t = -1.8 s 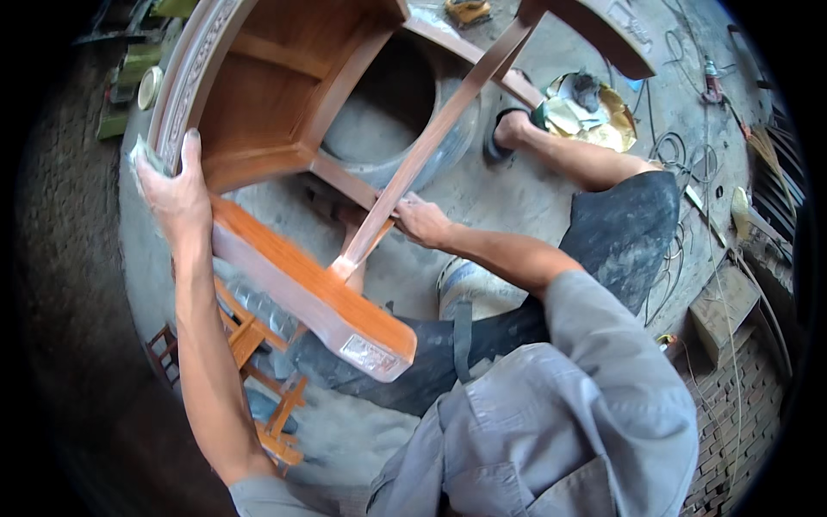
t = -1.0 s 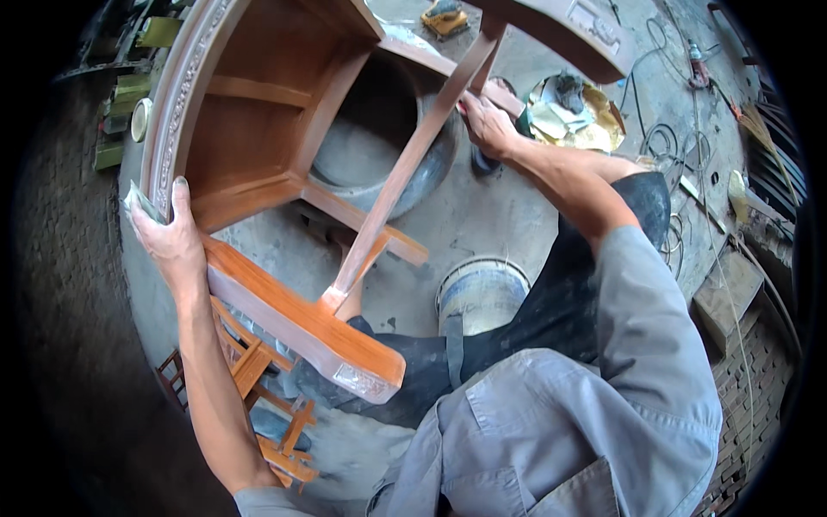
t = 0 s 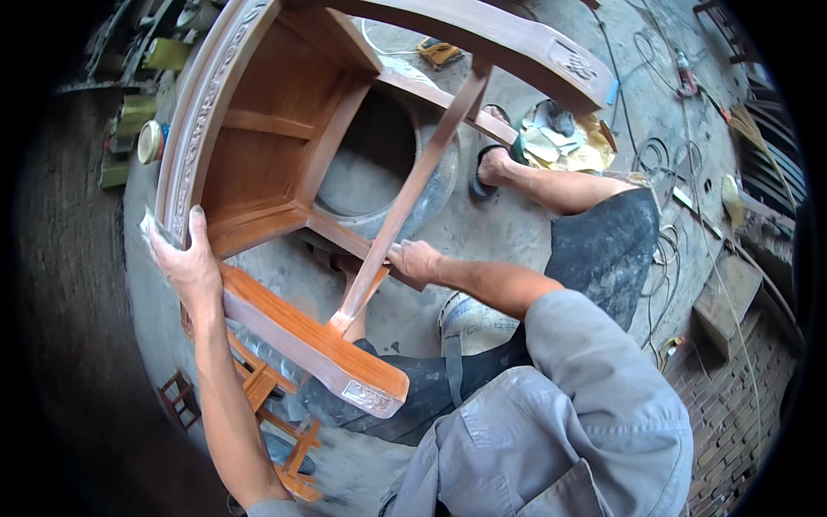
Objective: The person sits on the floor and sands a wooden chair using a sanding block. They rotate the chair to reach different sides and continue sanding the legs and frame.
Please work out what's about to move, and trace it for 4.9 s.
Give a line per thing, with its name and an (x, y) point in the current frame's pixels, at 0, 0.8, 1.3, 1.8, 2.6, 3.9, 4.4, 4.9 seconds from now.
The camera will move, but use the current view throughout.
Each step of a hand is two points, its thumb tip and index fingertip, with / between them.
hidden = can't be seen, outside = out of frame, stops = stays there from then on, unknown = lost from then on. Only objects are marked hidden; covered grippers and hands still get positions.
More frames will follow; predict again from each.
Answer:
red and blue-grey sanding pad: hidden (478, 137) (525, 154) (503, 118) (459, 108) (360, 234) (334, 222) (377, 251)
left hand: (193, 205)/(147, 209) (195, 216)/(150, 218) (200, 209)/(153, 213) (198, 209)/(153, 213) (204, 215)/(154, 219) (211, 212)/(155, 219) (210, 208)/(150, 214) (200, 209)/(148, 215)
right hand: (393, 256)/(386, 253) (480, 155)/(480, 120) (517, 176)/(519, 142) (504, 142)/(499, 108) (446, 125)/(454, 99) (387, 238)/(359, 242) (360, 229)/(344, 237) (397, 248)/(381, 263)

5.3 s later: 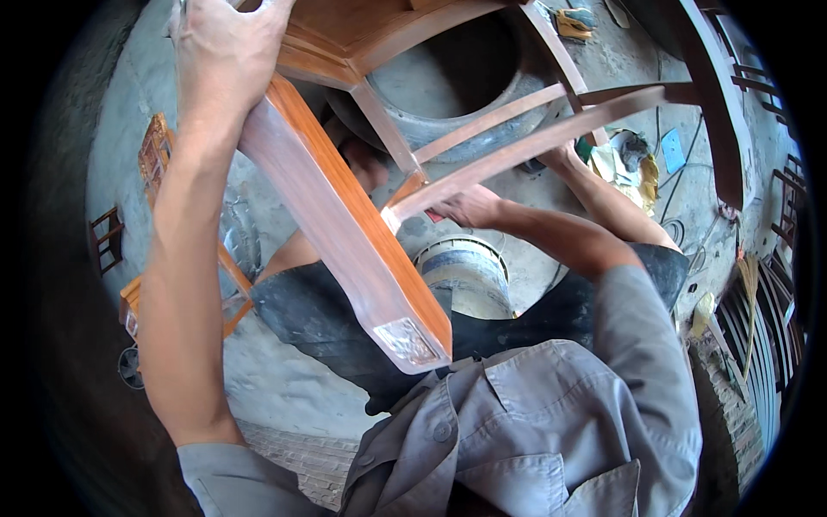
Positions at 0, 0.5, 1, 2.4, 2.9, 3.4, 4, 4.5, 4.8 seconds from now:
red and blue-grey sanding pad: (435, 213) (440, 205) (435, 199) (723, 162) (684, 25) hidden outside hidden (242, 14)
folded grey-green sandpaper: hidden hidden hidden outside outside outside (171, 18) (238, 242) (235, 239)
left hand: outside outside outside outside outside outside (252, 13)/(177, 13) (270, 262)/(241, 246) (270, 256)/(246, 239)
right hand: (448, 219)/(425, 209) (455, 223)/(430, 208) (447, 215)/(426, 201) (698, 163)/(721, 131) (669, 41)/(676, 5) unknown

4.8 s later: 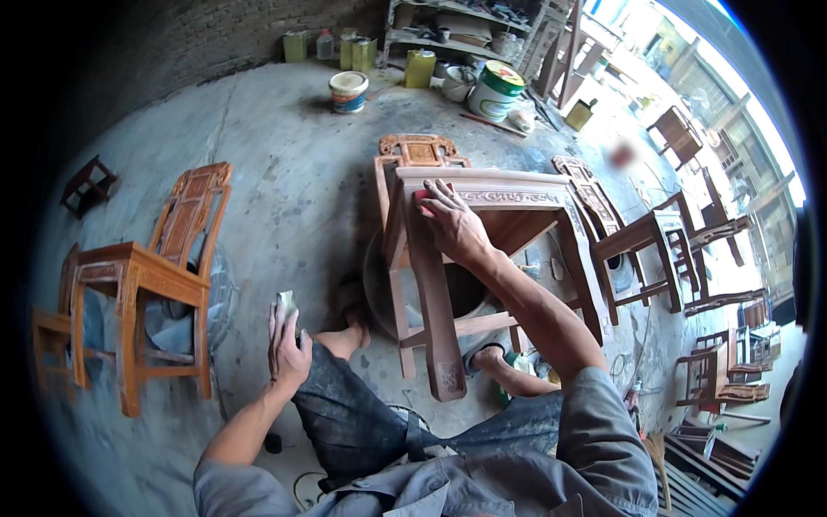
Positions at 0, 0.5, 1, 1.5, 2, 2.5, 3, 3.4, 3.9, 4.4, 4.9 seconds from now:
red and blue-grey sanding pad: (424, 202) (432, 228) (428, 238) (586, 231) (576, 344) (556, 424) (511, 403) (497, 400) (497, 398) (485, 404) hidden
folded grey-green sandpaper: (284, 305) (283, 305) (289, 299) (282, 296) (275, 293) (239, 321) hidden hidden hidden hidden hidden
green tub of sandpaper scraps: (530, 362) (530, 362) (530, 362) (530, 362) (530, 362) (530, 362) (530, 362) (530, 362) (530, 362) (530, 362) (516, 375)
right hand: (435, 218)/(425, 201) (438, 242)/(429, 226) (442, 265)/(428, 244) (577, 238)/(580, 227) (586, 272)/(586, 258) (559, 423)/(556, 424) (514, 405)/(512, 404) (501, 401)/(494, 403) (498, 398)/(494, 397) (492, 402)/(484, 402) (512, 424)/(506, 424)

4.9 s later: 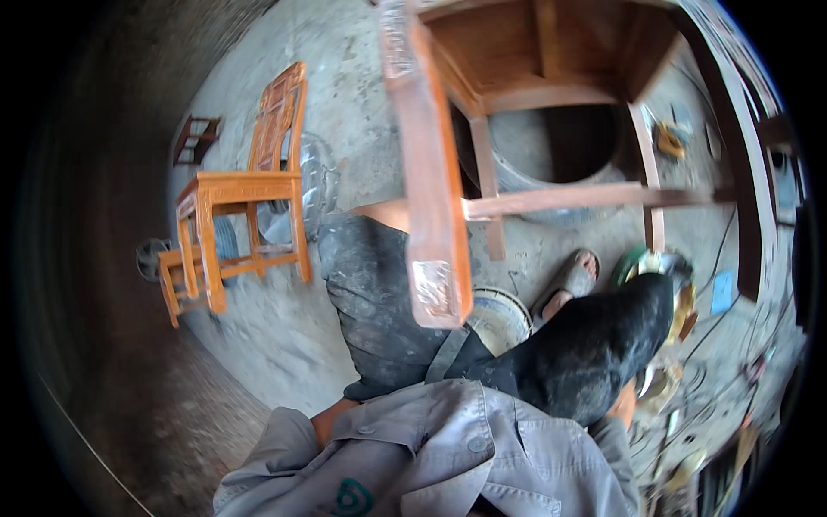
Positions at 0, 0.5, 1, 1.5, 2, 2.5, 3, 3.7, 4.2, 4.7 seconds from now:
white plastic bucket: (498, 319) (498, 319) (498, 319) (496, 319) (497, 345) (449, 372) (390, 415) (351, 451) (376, 471) (309, 440)
green tub of sandpaper scraps: (654, 282) (671, 293) (679, 296) (688, 298) (748, 349) hidden hidden (248, 113) (295, 224) (336, 278)
left hand: (390, 376)/(394, 373) (408, 391)/(416, 391) (405, 397)/(416, 399) (416, 377)/(430, 375) (428, 391)/(433, 389) (431, 408)/(428, 398) (378, 465)/(380, 460) (346, 481)/(347, 477) (361, 497)/(362, 493) (305, 454)/(305, 454)
right hand: (636, 346)/(630, 343) (641, 362)/(636, 360) (645, 378)/(641, 374) (649, 350)/(646, 345) (708, 412)/(706, 405) unknown

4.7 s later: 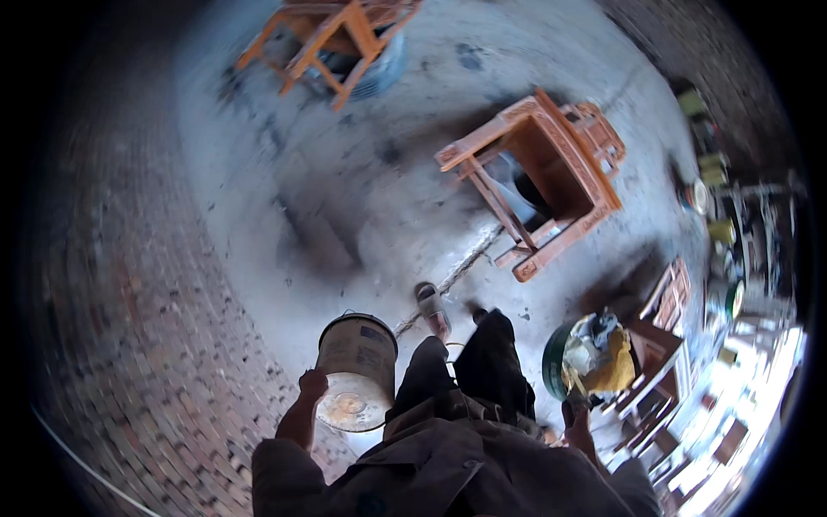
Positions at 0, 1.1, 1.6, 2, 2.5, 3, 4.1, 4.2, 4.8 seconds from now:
folded grey-green sandpaper: hidden hidden hidden hidden hidden hidden (449, 157) (449, 159) (476, 205)
white plastic bucket: (355, 374) (360, 249) (347, 200) (365, 197) (392, 190) (395, 198) hidden hidden hidden
green tub of sandpaper scraps: (589, 359) (520, 375) (444, 373) (435, 368) (442, 360) (461, 360) (499, 337) stops
left hand: (324, 378)/(322, 377) (339, 232)/(337, 235) (346, 186)/(346, 189) (306, 180)/(305, 174) (343, 167)/(345, 160) (359, 180)/(366, 179) (434, 149)/(450, 156) (437, 151)/(455, 159) (466, 203)/(499, 193)
right hand: (580, 404)/(576, 396) (492, 410)/(486, 407) (409, 389)/(403, 386) (399, 380)/(394, 376) (404, 365)/(400, 362) (420, 347)/(418, 346) (489, 312)/(495, 316) (493, 305)/(501, 309) (478, 220)/(481, 214)

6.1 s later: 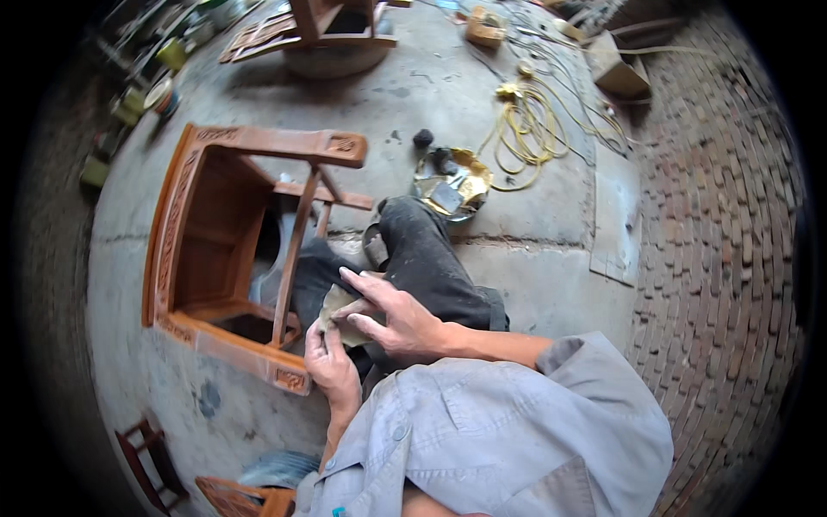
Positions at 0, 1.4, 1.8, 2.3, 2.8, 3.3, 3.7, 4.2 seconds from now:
folded grey-green sandpaper: (342, 314) (371, 159) (370, 154) (372, 140) (366, 159) (374, 145) (346, 138) (363, 150)
left hand: (329, 323)/(332, 313) (188, 252)/(146, 243) stops
right hand: (356, 319)/(346, 272) (364, 181)/(362, 147) (364, 182)/(360, 150) (362, 166)/(361, 137) (359, 192)/(356, 156) (375, 166)/(366, 139) (343, 161)/(337, 133) (363, 172)/(353, 145)

